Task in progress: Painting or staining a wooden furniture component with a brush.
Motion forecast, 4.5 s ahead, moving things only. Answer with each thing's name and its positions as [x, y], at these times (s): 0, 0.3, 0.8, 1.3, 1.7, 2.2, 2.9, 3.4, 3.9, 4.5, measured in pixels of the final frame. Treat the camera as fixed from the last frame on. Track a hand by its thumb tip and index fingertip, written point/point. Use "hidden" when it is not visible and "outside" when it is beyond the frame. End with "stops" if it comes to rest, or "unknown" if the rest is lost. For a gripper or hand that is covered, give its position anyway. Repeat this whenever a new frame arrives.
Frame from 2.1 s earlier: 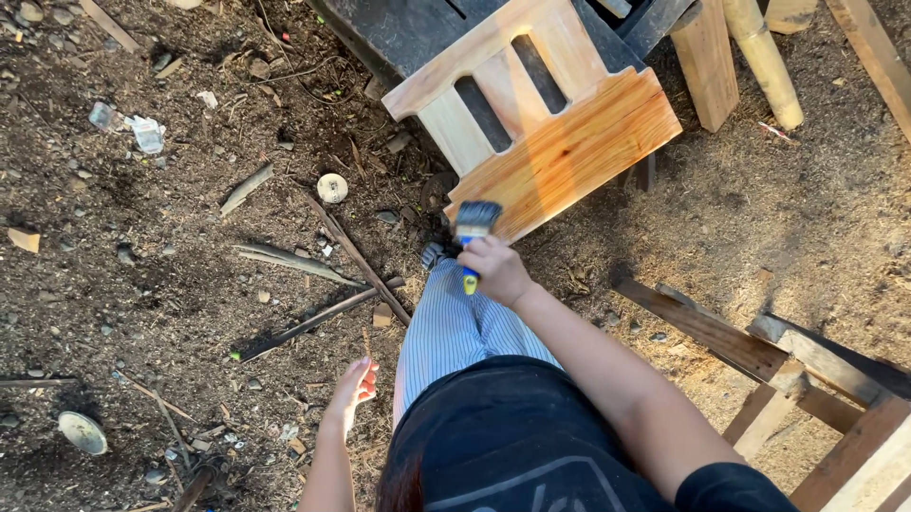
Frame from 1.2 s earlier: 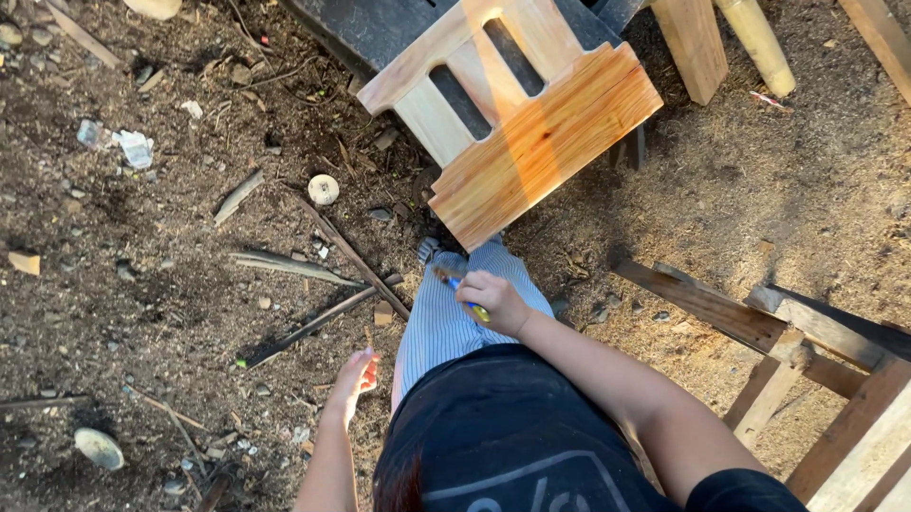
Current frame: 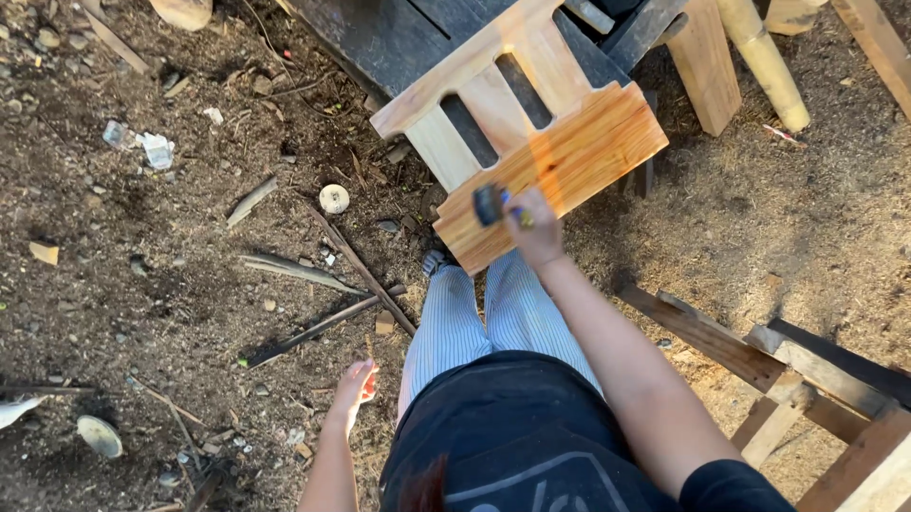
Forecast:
blue-handled paintbrush: [504, 206] [581, 173] [583, 213] [638, 194] [743, 142] [684, 157] [677, 114] outside outside outside
slotted wooden furniture panel: [518, 135] [518, 135] [518, 135] [518, 135] [518, 135] [518, 135] [518, 135] [513, 168] [508, 172] [520, 133]
left hand: [371, 358]/[378, 369] [387, 363]/[396, 375] [400, 333]/[409, 346] [442, 295]/[455, 297] [426, 317]/[437, 320] [433, 317]/[447, 314] [373, 225]/[381, 225] [397, 161]/[388, 156] [404, 159]/[406, 158] [429, 105]/[421, 101]
right hand: [501, 210]/[504, 212] [548, 200]/[545, 201] [583, 225]/[584, 221] [645, 204]/[648, 205] [743, 147]/[752, 147] [691, 151]/[696, 147] [683, 109]/[689, 98] outside outside outside

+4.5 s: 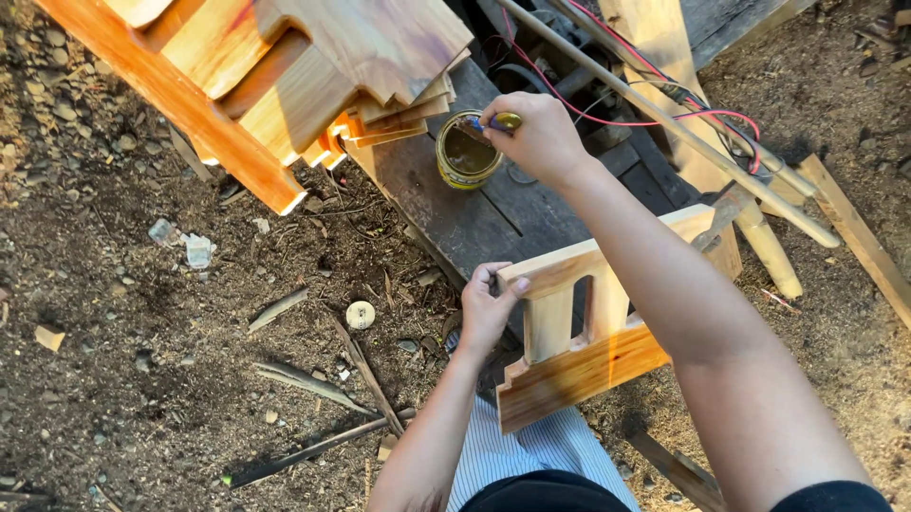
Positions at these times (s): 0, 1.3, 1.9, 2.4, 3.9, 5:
blue-handled paintbrush: [484, 127] outside [906, 356] [752, 326] [731, 292] [704, 312]
slotted wooden furniture panel: [601, 316] [852, 378] outside [707, 406] [749, 437] [740, 415]
left hand: [523, 281]/[510, 270] [785, 360]/[787, 316] [617, 328]/[600, 294] [463, 355]/[454, 330] [464, 382]/[449, 382] [458, 378]/[447, 386]
right hand: [485, 135]/[484, 120] outside outside/[909, 373] [783, 341]/[774, 336] [747, 279]/[743, 278] [732, 316]/[726, 315]

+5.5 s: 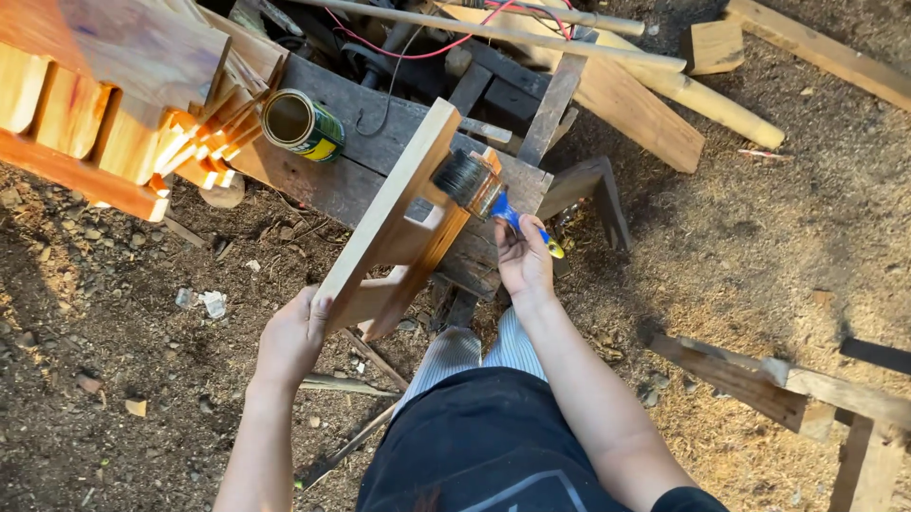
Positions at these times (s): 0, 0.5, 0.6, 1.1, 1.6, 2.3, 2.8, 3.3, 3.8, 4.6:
blue-handled paintbrush: [497, 203] [481, 205] [481, 208] [487, 204] [481, 210] [508, 140] [526, 135] [510, 125] [504, 161] [503, 169]
slotted wooden furniture panel: [400, 232] [399, 231] [392, 229] [391, 233] [399, 230] [394, 227] [402, 238] [387, 251] [392, 261] [394, 258]
left hand: [326, 294]/[326, 298] [320, 306]/[320, 314] [312, 305]/[313, 315] [315, 304]/[310, 317] [320, 301]/[319, 313] [312, 302]/[311, 315] [307, 299]/[307, 303] [291, 316]/[283, 321] [305, 321]/[291, 327] [308, 319]/[293, 322]
right hand: [525, 219]/[526, 221] [504, 218]/[504, 218] [507, 220]/[509, 220] [503, 206]/[509, 206] [501, 214]/[508, 216] [525, 129]/[533, 127] [538, 110]/[548, 112] [528, 94]/[528, 99] [525, 139]/[525, 148] [533, 148]/[528, 157]

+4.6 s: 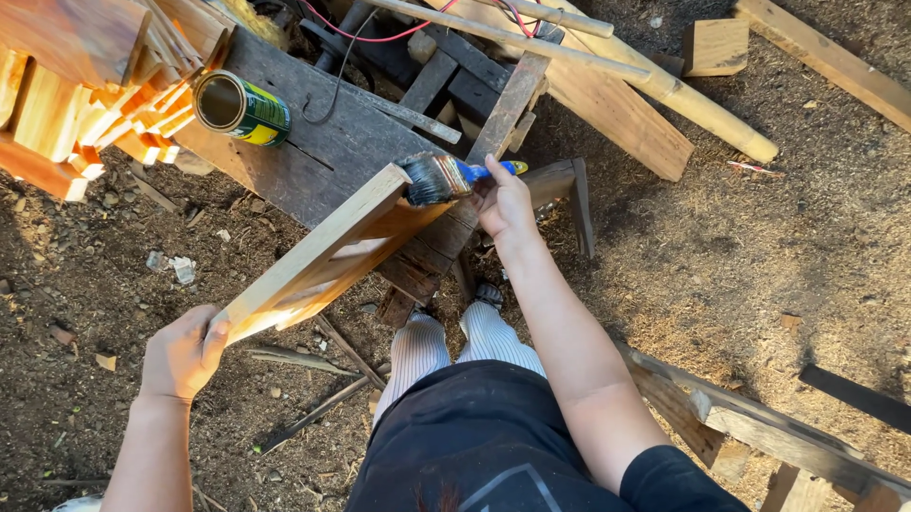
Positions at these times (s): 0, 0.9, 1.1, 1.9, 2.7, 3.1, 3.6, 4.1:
blue-handled paintbrush: [458, 175] [475, 190] [475, 167] [455, 172] [474, 218] [390, 256] [417, 253] [410, 254]
slotted wooden furniture panel: [336, 259] [334, 263] [337, 260] [332, 261] [343, 243] [355, 237] [352, 235] [349, 232]
left hand: [230, 319]/[223, 318] [230, 321]/[224, 317] [233, 320]/[226, 319] [233, 320]/[225, 320] [244, 300]/[236, 309] [266, 288]/[259, 301] [267, 286]/[256, 295] [261, 288]/[253, 297]
right hand: [491, 156]/[486, 164] [493, 162]/[498, 168] [496, 141]/[502, 145] [461, 151]/[471, 153] [479, 206]/[492, 200] [396, 276]/[395, 269] [414, 257]/[411, 252] [413, 263]/[411, 255]

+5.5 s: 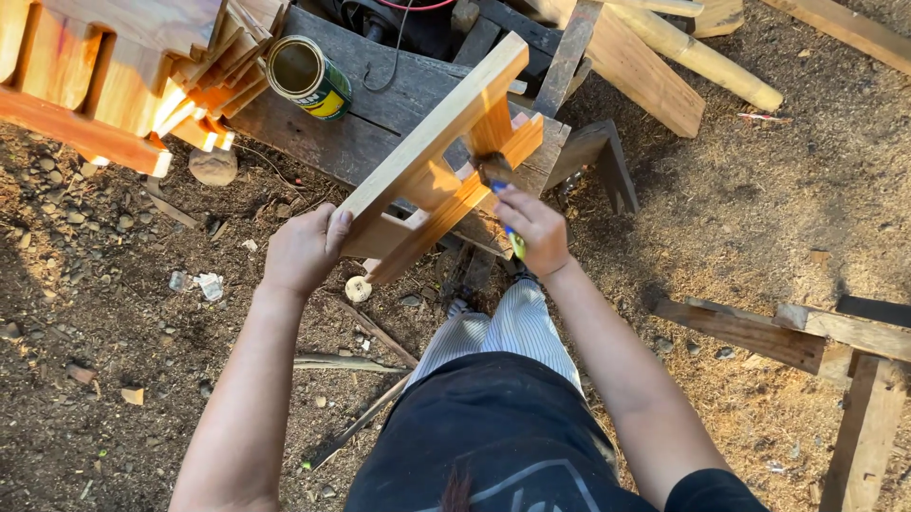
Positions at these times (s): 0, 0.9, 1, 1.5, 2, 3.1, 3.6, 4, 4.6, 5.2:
blue-handled paintbrush: [503, 195] [497, 193] [499, 192] [545, 216] [530, 190] [527, 161] [532, 88] [522, 145] [566, 90] [521, 165]
slotted wooden furniture panel: [441, 174] [459, 170] [455, 168] [454, 172] [456, 170] [460, 134] [453, 123] [453, 115] [456, 116] [469, 110]
left hand: [347, 211]/[333, 231] [377, 220]/[358, 236] [375, 219]/[358, 235] [375, 218]/[359, 233] [379, 221]/[361, 238] [427, 106]/[384, 121] [448, 29]/[404, 49] [467, 7]/[418, 16] [464, 8]/[413, 10] [466, 9]/[416, 8]
right hand: [499, 214]/[492, 208] [485, 206]/[486, 205] [492, 208]/[494, 205] [573, 226]/[569, 231] [557, 210]/[539, 204] [542, 167]/[543, 167] [527, 98]/[533, 91] [522, 148]/[518, 152] [572, 119]/[563, 114] [529, 171]/[522, 170]

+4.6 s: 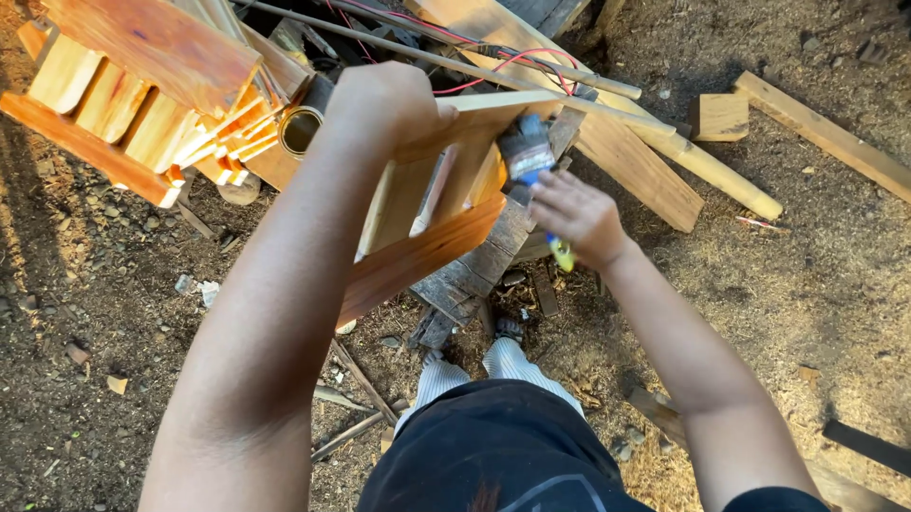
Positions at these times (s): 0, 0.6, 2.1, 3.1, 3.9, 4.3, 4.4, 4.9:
blue-handled paintbrush: [538, 185] [494, 241] [519, 161] [556, 192] [472, 214] [478, 212] [477, 217] [466, 245]
slotted wooden furniture panel: [434, 195] [447, 193] [415, 214] [412, 238] [389, 270] [383, 262] [373, 259] [368, 279]
left hand: [450, 111]/[409, 103] [451, 112]/[410, 103] [396, 149]/[365, 158] [369, 171]/[340, 204] [325, 225]/[304, 262] [315, 226]/[300, 255] [301, 235]/[288, 255] [283, 296]/[280, 305]
right hand: [541, 210]/[533, 206] [501, 247]/[495, 246] [526, 177]/[529, 171] [578, 196]/[582, 192] [500, 216]/[497, 215] [501, 216]/[500, 214] [505, 220]/[505, 218] [488, 248]/[486, 242]

